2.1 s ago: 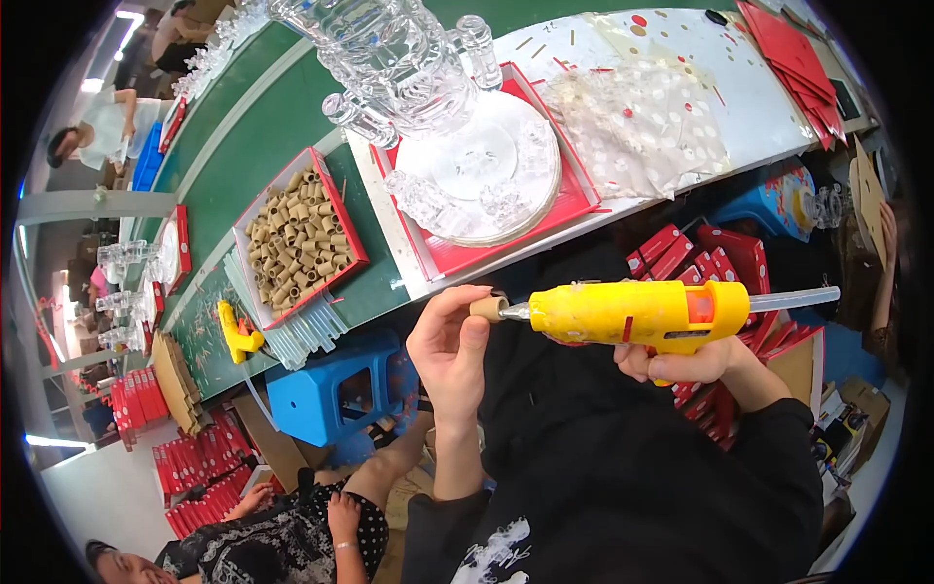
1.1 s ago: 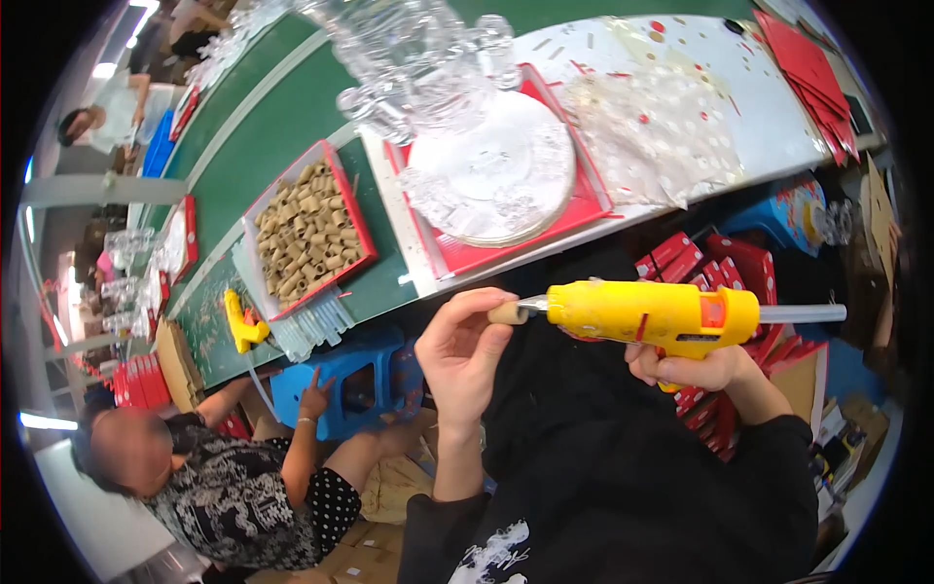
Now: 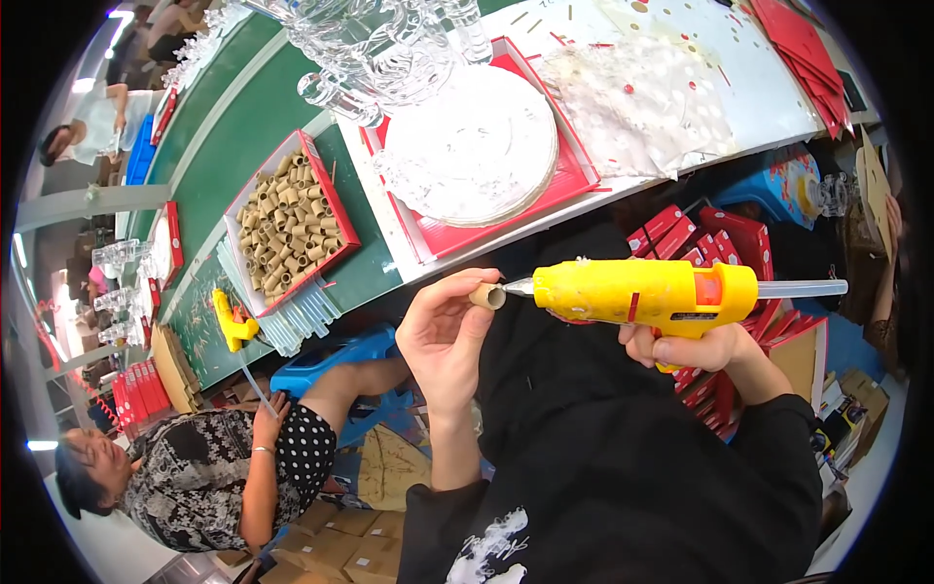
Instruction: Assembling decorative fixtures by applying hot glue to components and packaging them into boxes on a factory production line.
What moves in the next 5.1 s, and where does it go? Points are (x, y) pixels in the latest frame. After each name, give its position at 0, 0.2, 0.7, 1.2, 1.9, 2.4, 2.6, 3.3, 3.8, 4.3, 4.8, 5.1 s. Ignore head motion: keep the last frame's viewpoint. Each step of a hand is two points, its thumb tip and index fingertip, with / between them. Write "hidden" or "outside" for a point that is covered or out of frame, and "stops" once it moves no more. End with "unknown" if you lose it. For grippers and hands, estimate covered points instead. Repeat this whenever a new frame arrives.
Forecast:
yellow hot glue gun: (645, 293) (645, 295) (644, 301) (668, 250) (675, 95) stops
small cardboard tube: (487, 296) (486, 295) (487, 293) (480, 290) (515, 284) (629, 246) (680, 210) (604, 184) (597, 184) (593, 188) stops
left hand: (490, 304)/(472, 279) (489, 303)/(471, 279) (489, 302)/(471, 277) (480, 299)/(465, 272) (529, 291)/(513, 270) (591, 242)/(594, 220) (598, 186)/(604, 158) (571, 200)/(568, 177) stops
right hand: (655, 350)/(638, 345) (653, 352)/(632, 342) (654, 355)/(635, 352) (673, 304)/(639, 270) (708, 157)/(709, 147) (654, 238)/(630, 228) (696, 212)/(671, 196) (617, 192)/(608, 170) (613, 194)/(606, 170) (608, 196)/(602, 173) stops

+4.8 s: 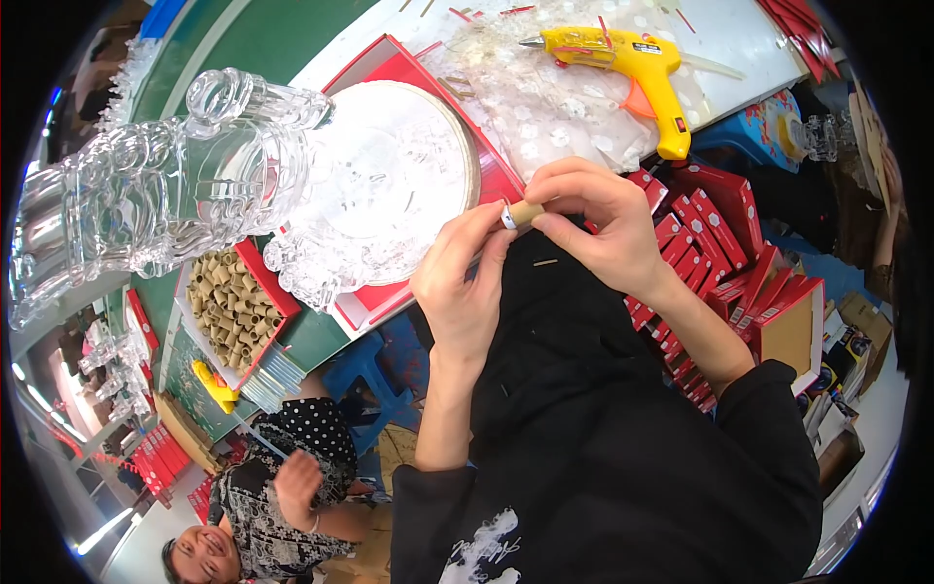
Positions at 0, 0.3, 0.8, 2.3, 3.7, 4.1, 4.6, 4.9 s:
yellow hot glue gun: (626, 54) (626, 54) (626, 54) (654, 223) (654, 211) (656, 219) stops
small cardboard tube: (525, 213) (525, 213) (525, 216) (496, 221) stops
small white switch piece: (508, 218) (507, 219) (507, 221) (476, 227) stops
left hand: (506, 231)/(496, 206) (506, 232)/(496, 207) (505, 231)/(494, 208) (478, 238)/(472, 215) stops
right hand: (545, 222)/(533, 196) (542, 222)/(530, 198) (557, 216)/(545, 194) (662, 288)/(636, 238) (657, 275)/(637, 248) (660, 283)/(638, 252) (660, 275)/(632, 231) (659, 278)/(633, 232)

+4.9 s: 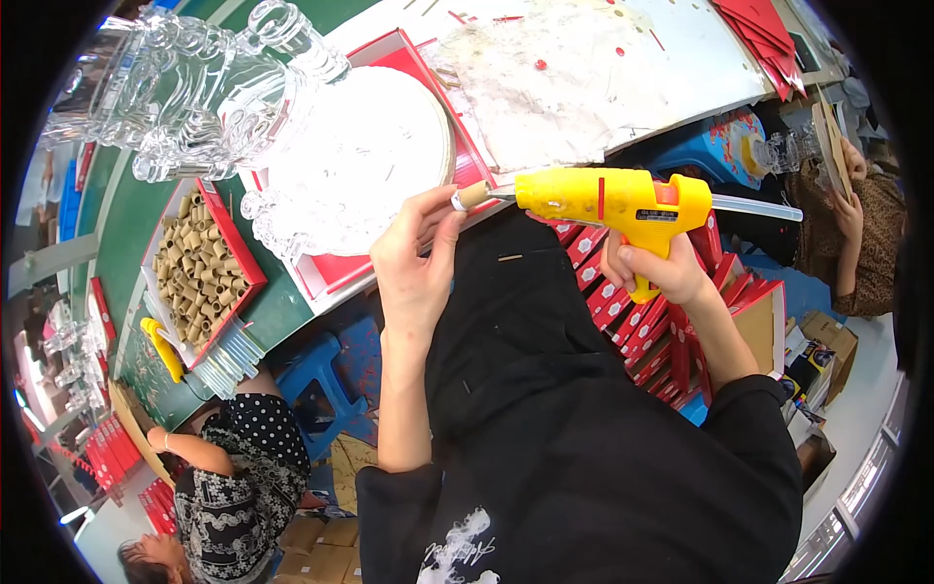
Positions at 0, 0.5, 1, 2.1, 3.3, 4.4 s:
yellow hot glue gun: (622, 199) (619, 201) (625, 174) (578, 43) (575, 47) (587, 60)
clear figurine on white base in red tray: (304, 137) (304, 137) (304, 137) (304, 137) (253, 94) (229, 27)
left hand: (459, 212)/(449, 192) (460, 212)/(452, 189) (443, 201)/(442, 183) (471, 202)/(467, 201) unknown
right hand: (624, 252)/(599, 211) (617, 256)/(604, 231) (622, 227)/(612, 195) (574, 73)/(563, 62) (572, 69)/(566, 51) (583, 78)/(580, 60)

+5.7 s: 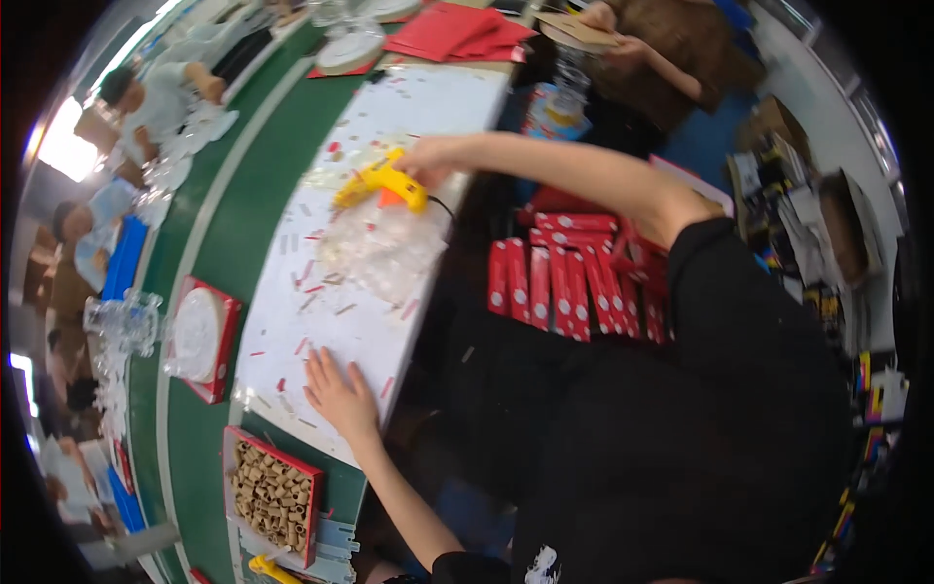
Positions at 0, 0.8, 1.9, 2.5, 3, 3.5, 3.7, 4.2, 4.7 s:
yellow hot glue gun: (379, 181) (369, 181) (369, 181) (369, 181) (369, 181) (369, 181) (389, 176) (383, 174) (352, 184)
empty red cardboard tray: (698, 187) (678, 216) (313, 298) (267, 317) (295, 299) (295, 320) (312, 330) stops
left hand: (352, 364)/(324, 346) (338, 363)/(317, 350) (333, 372)/(330, 372) (287, 425)/(294, 401) (314, 413)/(302, 406) (317, 410)/(304, 405) (339, 395)/(315, 388) (330, 409)/(330, 412) (316, 425)/(327, 419)
right hand: (402, 160)/(409, 166) (667, 236)/(666, 225) (397, 208)/(405, 190) (390, 221)/(355, 217) (263, 366)/(256, 354) (310, 267)/(311, 260) (421, 177)/(431, 168) (402, 178)/(408, 183) (373, 222)/(360, 213)

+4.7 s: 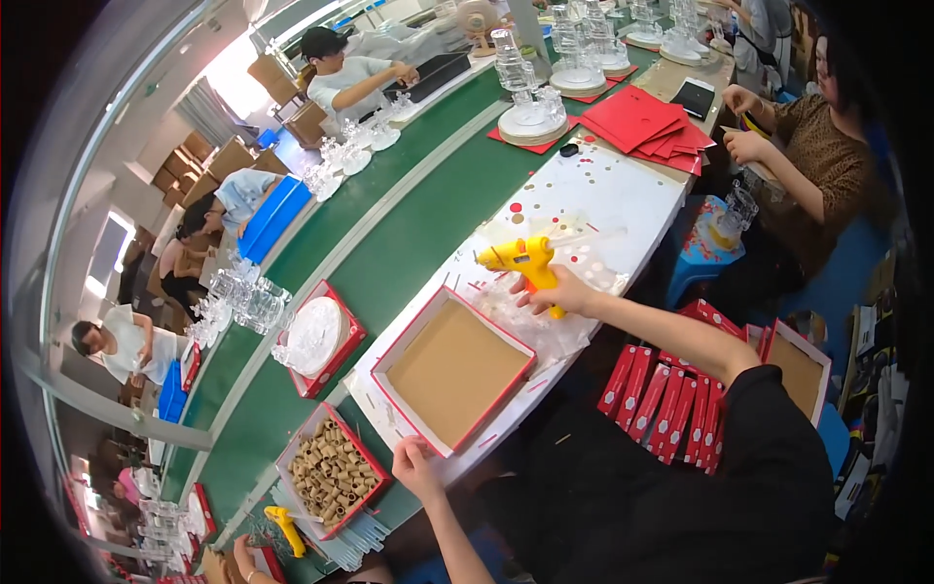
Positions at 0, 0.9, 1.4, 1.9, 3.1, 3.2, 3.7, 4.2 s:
yellow hot glue gun: (522, 258) (537, 251) (542, 242) (541, 249) (540, 249) (547, 259) (537, 248) (555, 252)
right hand: (530, 299)/(521, 285) (531, 279)/(527, 281) (541, 268)/(539, 267) (536, 270)/(535, 273) (534, 272)/(532, 271) (540, 282)/(540, 280) (535, 277)/(533, 275) (555, 276)/(550, 273)

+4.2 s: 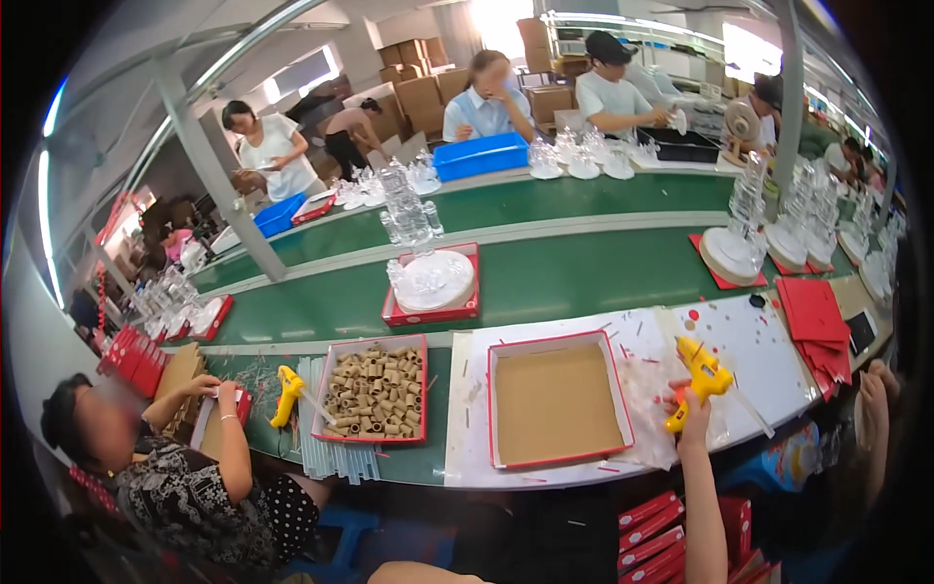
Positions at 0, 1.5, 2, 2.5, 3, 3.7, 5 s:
yellow hot glue gun: (703, 369) (689, 373) (694, 368) (685, 373) (687, 377) (683, 374) (671, 375)
left hand: outside (483, 408)/(482, 398) stops
right hand: (688, 387)/(685, 381) (668, 397)/(671, 389) (673, 393)/(677, 383) (666, 399)/(674, 385) (666, 404)/(673, 390) (666, 402)/(675, 387) (655, 401)/(654, 393)

